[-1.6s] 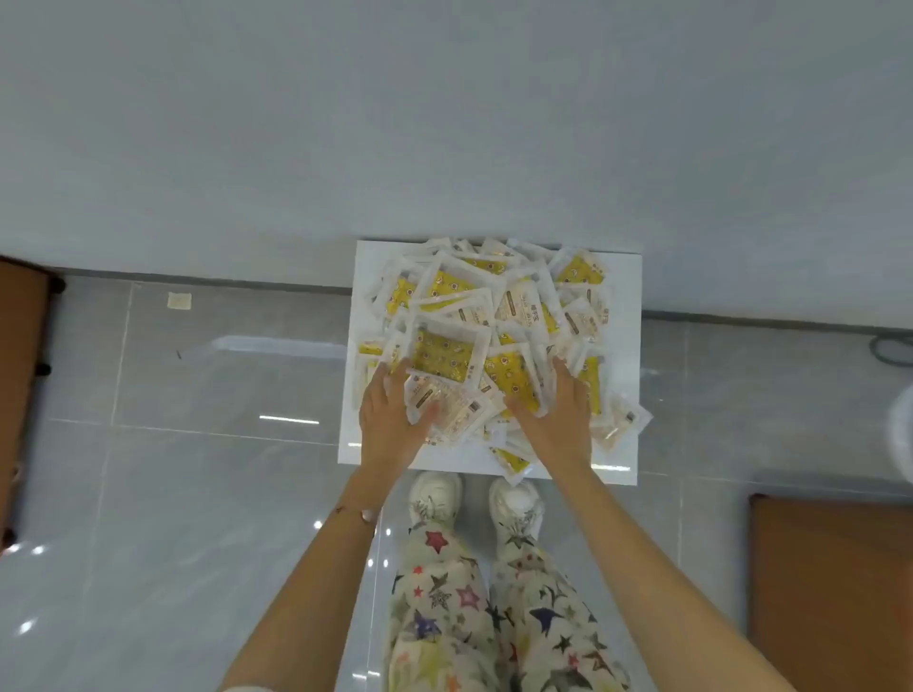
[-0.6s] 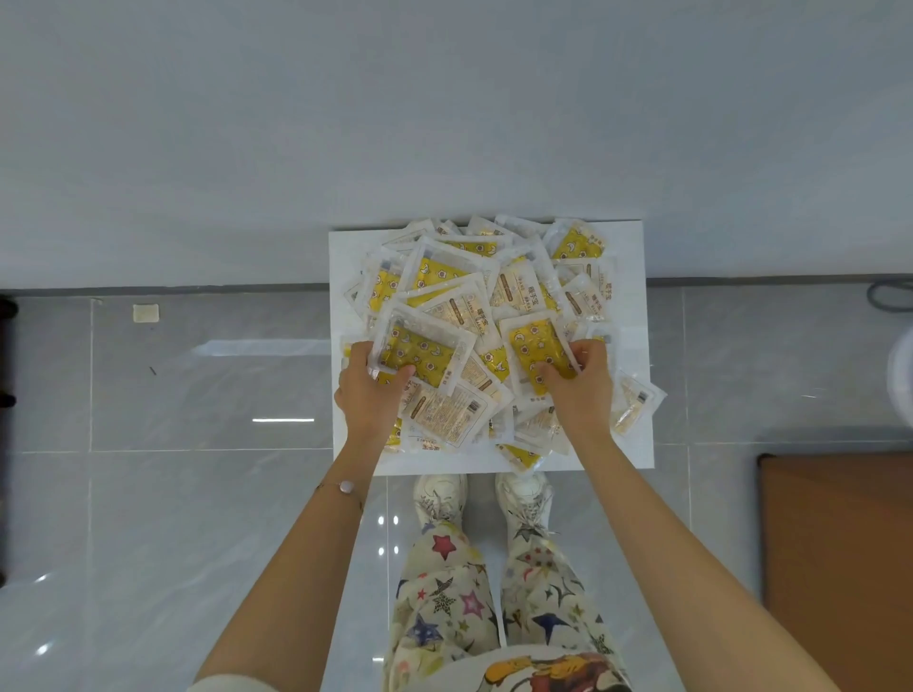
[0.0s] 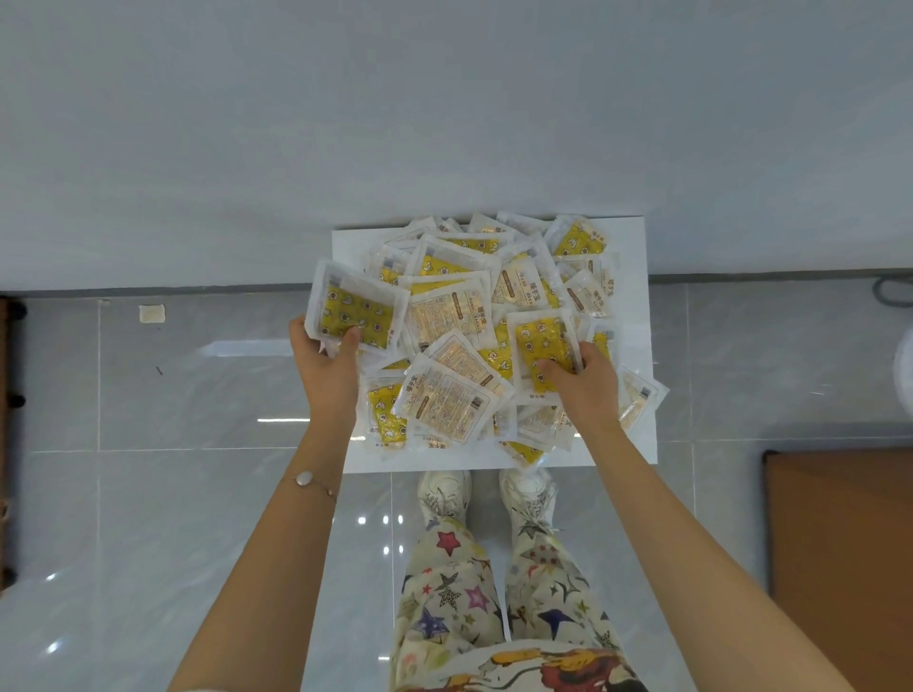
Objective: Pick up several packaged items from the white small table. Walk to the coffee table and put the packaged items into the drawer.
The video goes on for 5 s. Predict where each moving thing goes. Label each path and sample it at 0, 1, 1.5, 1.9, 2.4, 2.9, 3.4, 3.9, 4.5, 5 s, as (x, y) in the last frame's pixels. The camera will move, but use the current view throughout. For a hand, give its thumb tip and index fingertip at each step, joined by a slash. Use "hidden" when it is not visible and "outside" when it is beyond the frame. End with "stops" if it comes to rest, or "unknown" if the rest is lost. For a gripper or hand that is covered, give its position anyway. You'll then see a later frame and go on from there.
bunch of yellow snack packets: (358, 312) (389, 382) (178, 681) outside hidden hidden outside outside outside outside
bunch of yellow snack packets: (544, 351) (602, 378) (506, 523) outside outside outside outside outside outside outside
left hand: (358, 332)/(332, 319) (373, 401)/(344, 365) outside unknown
right hand: (539, 360)/(553, 358) (624, 384)/(635, 357) (535, 560)/(564, 446) outside unknown

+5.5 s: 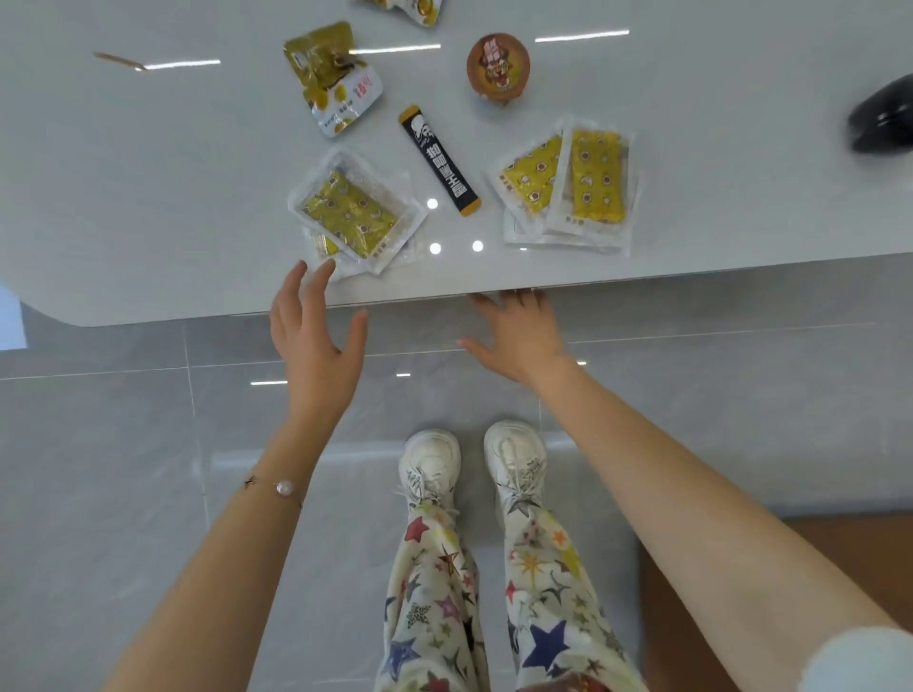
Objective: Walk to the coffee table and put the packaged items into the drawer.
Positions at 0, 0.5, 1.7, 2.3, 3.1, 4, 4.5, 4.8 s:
bunch of yellow snack packets: (352, 213) (352, 213) (352, 213) (372, 220) (381, 324) (380, 353) (377, 364) (377, 364)
bunch of yellow snack packets: (573, 181) (573, 181) (573, 181) (557, 185) (551, 265) (479, 335) (493, 364) (493, 364)
left hand: (358, 310)/(329, 265) (359, 326)/(334, 280) (356, 257)/(300, 230) (399, 243)/(312, 203) (388, 350)/(364, 322) (370, 364)/(346, 332) outside unknown
right hand: (462, 336)/(475, 290) (453, 336)/(475, 290) (523, 289)/(535, 247) (551, 201)/(616, 141) (544, 285)/(577, 254) (478, 358)/(511, 312) (398, 352)/outside unknown

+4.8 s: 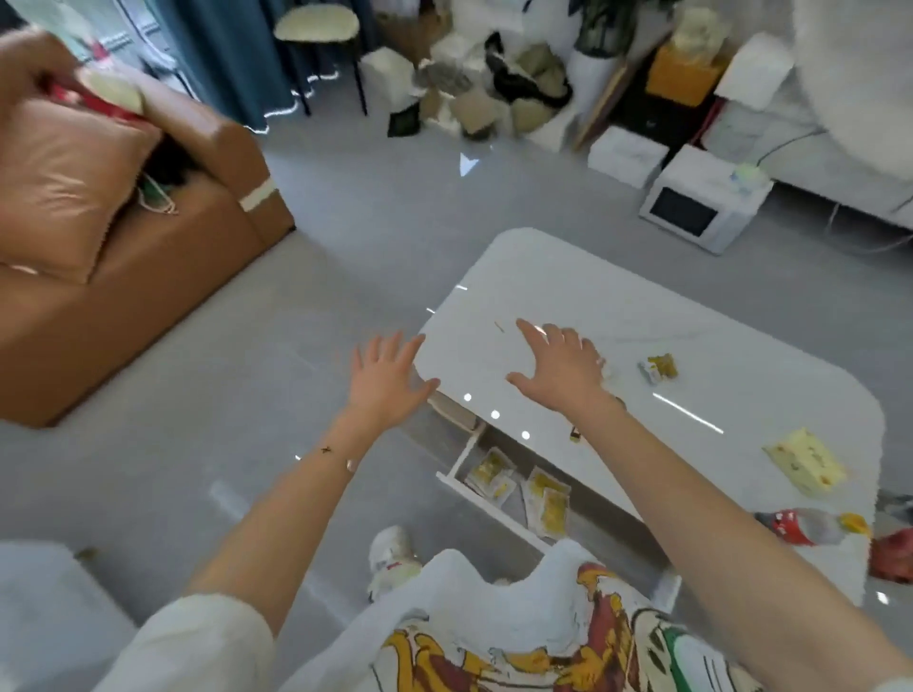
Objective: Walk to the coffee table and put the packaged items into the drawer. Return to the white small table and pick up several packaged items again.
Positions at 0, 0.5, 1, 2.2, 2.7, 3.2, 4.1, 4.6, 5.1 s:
left hand: (436, 375)/(419, 329) (95, 377)/(43, 328) outside outside outside outside outside outside outside/(14, 676)
right hand: (509, 369)/(524, 315) (183, 346)/(168, 282) outside outside outside outside outside outside outside

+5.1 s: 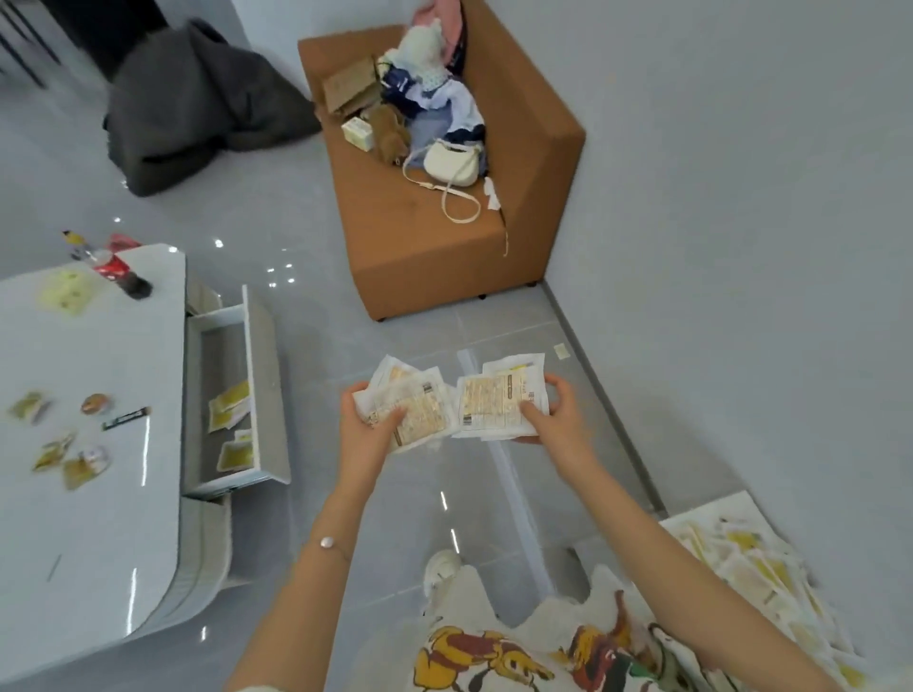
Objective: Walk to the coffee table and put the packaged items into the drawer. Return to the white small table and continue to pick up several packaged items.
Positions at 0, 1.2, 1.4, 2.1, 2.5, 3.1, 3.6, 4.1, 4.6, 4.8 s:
bunch of white-backed snack packets: (408, 405) (188, 322) (169, 334) (170, 379) (220, 424) (235, 428) (235, 428) hidden hidden hidden
bunch of white-backed snack packets: (499, 399) (219, 247) (188, 258) (174, 321) (220, 388) (228, 388) (228, 388) hidden hidden hidden
left hand: (401, 410)/(377, 389) (182, 326)/(146, 336) (163, 340)/(132, 352) (169, 383)/(157, 400) (216, 424)/(210, 446) (157, 410)/(146, 434) (20, 415)/outside (205, 573)/(218, 669) outside outside
right hand: (521, 404)/(539, 379) (234, 235)/(232, 222) (200, 247)/(195, 234) (180, 308)/(172, 308) (221, 379)/(215, 378) (160, 365)/(143, 366) outside (101, 590)/(26, 690) outside outside

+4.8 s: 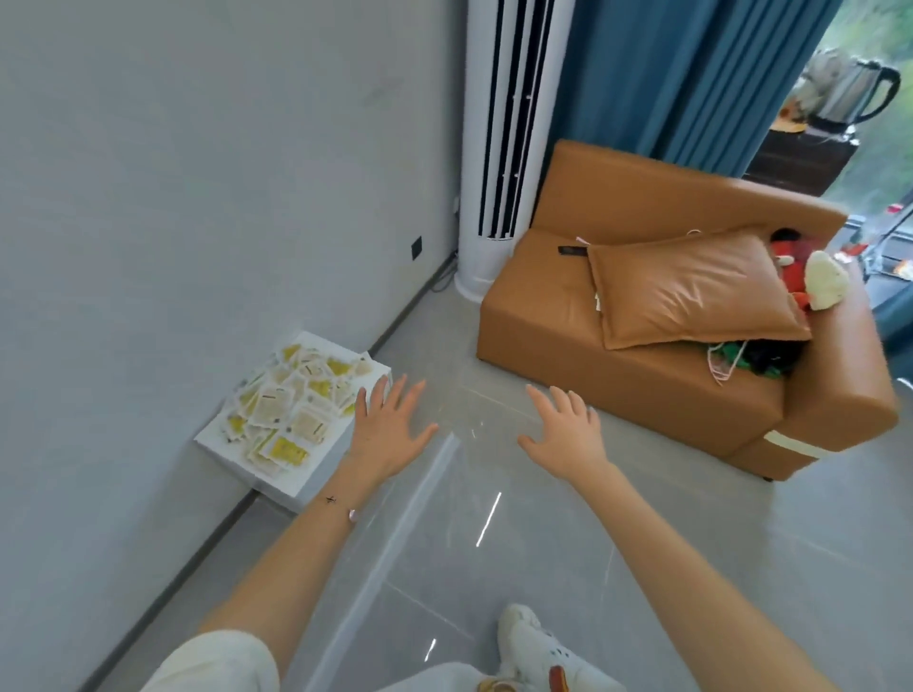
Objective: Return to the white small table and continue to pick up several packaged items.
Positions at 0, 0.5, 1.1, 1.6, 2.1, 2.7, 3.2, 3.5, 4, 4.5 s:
bunch of white and yellow snack packets: hidden hidden (297, 434) (297, 434) (297, 434) (288, 452) (279, 452) (271, 455) (266, 445) (255, 389)
bunch of white and yellow snack packets: hidden hidden (327, 372) (327, 372) (327, 372) (324, 370) (337, 352) (332, 341) (307, 375) (291, 348)
left hand: (434, 421)/(418, 376) (397, 384)/(360, 365) (282, 374)/(249, 370) (282, 391)/(252, 403) (295, 427)/(253, 452) (292, 450)/(260, 478) (276, 460)/(266, 467) (269, 467)/(259, 473) (260, 456)/(248, 462) (250, 400)/(237, 406)
right hand: (518, 431)/(532, 381) (461, 354)/(453, 315) (354, 324)/(346, 295) (320, 350)/(319, 335) (319, 373)/(329, 354) (325, 365)/(328, 363) (341, 339)/(343, 338) (336, 329)/(338, 328) (313, 357)/(309, 357) (294, 326)/(289, 324)

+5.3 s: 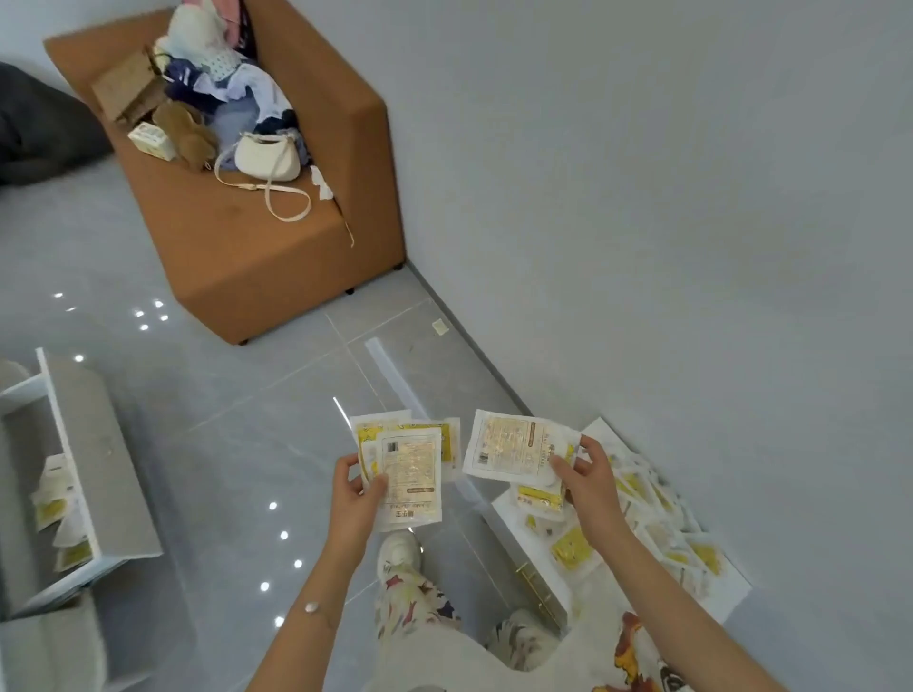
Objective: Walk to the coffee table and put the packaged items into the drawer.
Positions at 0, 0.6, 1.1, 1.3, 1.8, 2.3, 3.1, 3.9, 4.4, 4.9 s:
bunch of white and yellow snack packets: (404, 465) (179, 429) (66, 374) (28, 370) outside outside (54, 519) (66, 528) stops
bunch of white and yellow snack packets: (522, 455) (307, 365) (167, 296) (113, 284) outside outside (39, 465) (62, 464) (62, 464) hidden
left hand: (384, 476)/(370, 463) (161, 449)/(138, 441) (50, 395)/(20, 395) (11, 390)/outside outside outside (54, 528)/(45, 545) outside outside outside
right hand: (552, 461)/(564, 441) (323, 360)/(338, 337) (175, 276)/(185, 260) (120, 258)/(126, 246) outside outside (24, 450)/(18, 451) outside outside outside

